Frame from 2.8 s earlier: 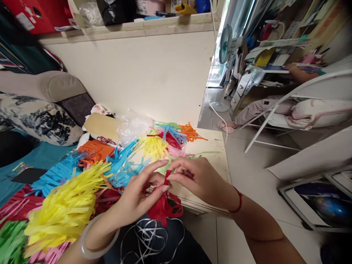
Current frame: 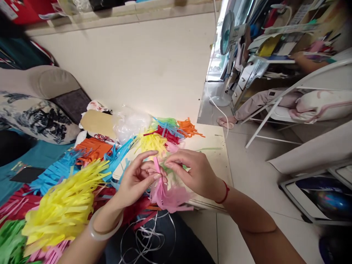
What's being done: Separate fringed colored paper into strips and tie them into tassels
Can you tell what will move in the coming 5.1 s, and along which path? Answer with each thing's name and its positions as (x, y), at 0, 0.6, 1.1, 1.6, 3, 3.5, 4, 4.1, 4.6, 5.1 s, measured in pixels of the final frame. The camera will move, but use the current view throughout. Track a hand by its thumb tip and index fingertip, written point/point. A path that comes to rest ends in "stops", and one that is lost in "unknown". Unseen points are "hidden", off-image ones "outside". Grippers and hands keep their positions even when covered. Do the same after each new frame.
pink paper tassel: (165, 192) (169, 192) (168, 190) (167, 191) (158, 191) (155, 185) (117, 193) (113, 194) stops
yellow paper tassel: (151, 144) (151, 144) (151, 144) (151, 144) (151, 144) (151, 144) (151, 144) (151, 144) (151, 140) (148, 137)
thin white ribbon: (150, 238) (153, 235) (153, 233) (152, 233) (147, 234) (147, 235) (149, 229) (148, 228) (148, 214) (145, 230)
left hand: (160, 176)/(159, 154) (160, 180)/(165, 160) (162, 179)/(169, 161) (162, 181)/(170, 163) (161, 180)/(171, 168) (156, 178)/(164, 160) unknown
right hand: (168, 163)/(166, 168) (170, 167)/(172, 173) (172, 166)/(173, 172) (172, 167)/(176, 175) (169, 172)/(165, 164) (173, 166)/(172, 170) (304, 112)/(300, 112) (264, 113)/(262, 114) (216, 128)/(212, 126) (181, 142)/(180, 144)

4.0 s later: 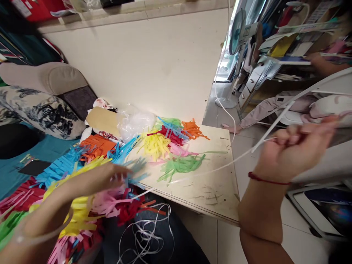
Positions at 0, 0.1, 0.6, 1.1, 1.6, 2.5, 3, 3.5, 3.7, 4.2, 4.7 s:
yellow paper tassel: (155, 145) (155, 145) (154, 140) (151, 139) (168, 175) (165, 166) (170, 177) (169, 177) (169, 177) (171, 178) (173, 185)
thin white ribbon: (149, 235) (147, 236) (148, 222) (144, 238) (145, 242) (148, 233) (150, 233) (149, 233) (149, 234) (149, 232) (152, 232)
right hand: (327, 120)/(322, 119) (279, 119)/(277, 120) (224, 133)/(220, 131) (185, 146)/(184, 148) (167, 153)/(167, 154) (172, 164)/(168, 162) (173, 168)/(172, 171) (169, 167)/(168, 169) (171, 166)/(171, 167) (175, 165)/(177, 168) (173, 169)/(173, 171)

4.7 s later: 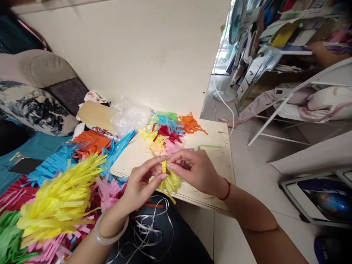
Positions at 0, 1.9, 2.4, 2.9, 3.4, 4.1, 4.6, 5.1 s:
yellow paper tassel: (170, 180) (151, 235) stops
green paper tassel: hidden hidden (173, 173) (175, 176) (172, 174) (151, 158) hidden hidden
thin white ribbon: (147, 230) (155, 224) (139, 255) (141, 258) (139, 260) (156, 222) (159, 208) (164, 203)
right hand: (169, 165)/(170, 167) (229, 134)/(225, 129) (180, 151)/(182, 154) (176, 158)/(178, 162) (172, 159)/(173, 162) (172, 159)/(171, 161) (324, 112)/(309, 115) (220, 134)/(213, 132)

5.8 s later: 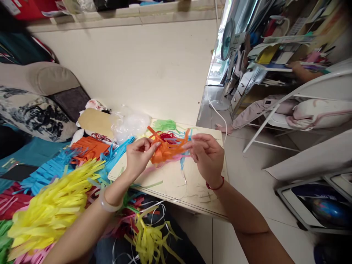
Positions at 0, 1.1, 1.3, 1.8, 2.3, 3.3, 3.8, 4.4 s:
orange paper tassel: (167, 150) (169, 180) (168, 180) (167, 180) (166, 180) (166, 186) (165, 189) (167, 190)
thin white ribbon: (154, 216) (138, 239) (138, 239) (135, 239) (135, 239) (133, 242) (133, 242) (136, 238)
left hand: (159, 144)/(148, 153) (161, 173)/(165, 171) (162, 174)/(165, 172) (161, 174)/(165, 171) (161, 174)/(165, 173) (160, 179)/(166, 158) (159, 183)/(166, 165) (160, 182)/(167, 166)
right hand: (195, 141)/(191, 140) (171, 163)/(172, 166) (170, 165)/(171, 168) (171, 165)/(173, 168) (172, 164)/(173, 169) (172, 165)/(171, 169) (173, 168)/(173, 170) (173, 170)/(173, 173)

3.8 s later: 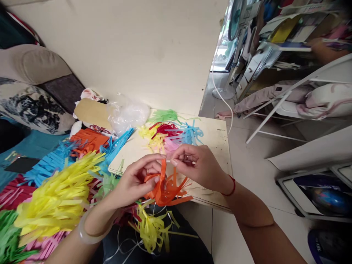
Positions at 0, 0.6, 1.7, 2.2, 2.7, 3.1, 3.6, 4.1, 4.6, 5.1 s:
orange paper tassel: (166, 188) (168, 188) (135, 191) (122, 215) stops
light blue paper tassel: (190, 134) (190, 134) (190, 134) (190, 134) (178, 134) (167, 134) (159, 167) (161, 169) stops
thin white ribbon: (132, 242) (134, 238) (129, 243) (135, 239) (134, 239) (130, 247) (134, 241) (139, 237) (139, 238) (138, 240)
left hand: (160, 177)/(166, 159) (161, 176)/(168, 160) (135, 185)/(137, 181) (151, 155)/(156, 155) unknown
right hand: (174, 162)/(174, 164) (174, 164)/(175, 167) (251, 115)/(235, 126) (252, 113)/(249, 110) (208, 127)/(206, 129) (205, 129)/(204, 131) (171, 155)/(169, 158) (174, 159)/(179, 162) (174, 158)/(180, 162) (170, 159)/(174, 157)

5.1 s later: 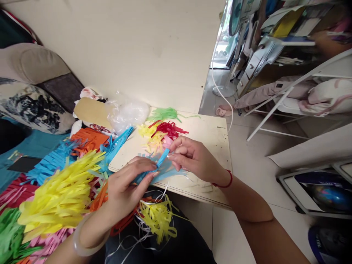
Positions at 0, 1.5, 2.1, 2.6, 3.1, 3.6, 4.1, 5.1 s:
light blue paper tassel: (159, 166) (117, 200) stops
red paper tassel: (170, 130) (170, 130) (171, 130) (166, 118) (146, 118) (165, 166) (163, 168) (155, 170)
yellow paper tassel: (151, 133) (151, 133) (151, 133) (156, 127) (158, 135) stops
left hand: (153, 173)/(156, 172) (139, 160)/(143, 163) (158, 131)/(162, 133) (153, 110)/(154, 110) (144, 114)/(144, 108) (164, 159)/(162, 161) (164, 160)/(164, 163) (161, 159)/(164, 154)
right hand: (168, 157)/(173, 155) (238, 113)/(234, 123) (197, 126)/(196, 131) (196, 124)/(194, 129) (184, 131)/(182, 133) (171, 152)/(171, 156) (169, 158)/(171, 164) (169, 158)/(167, 159)

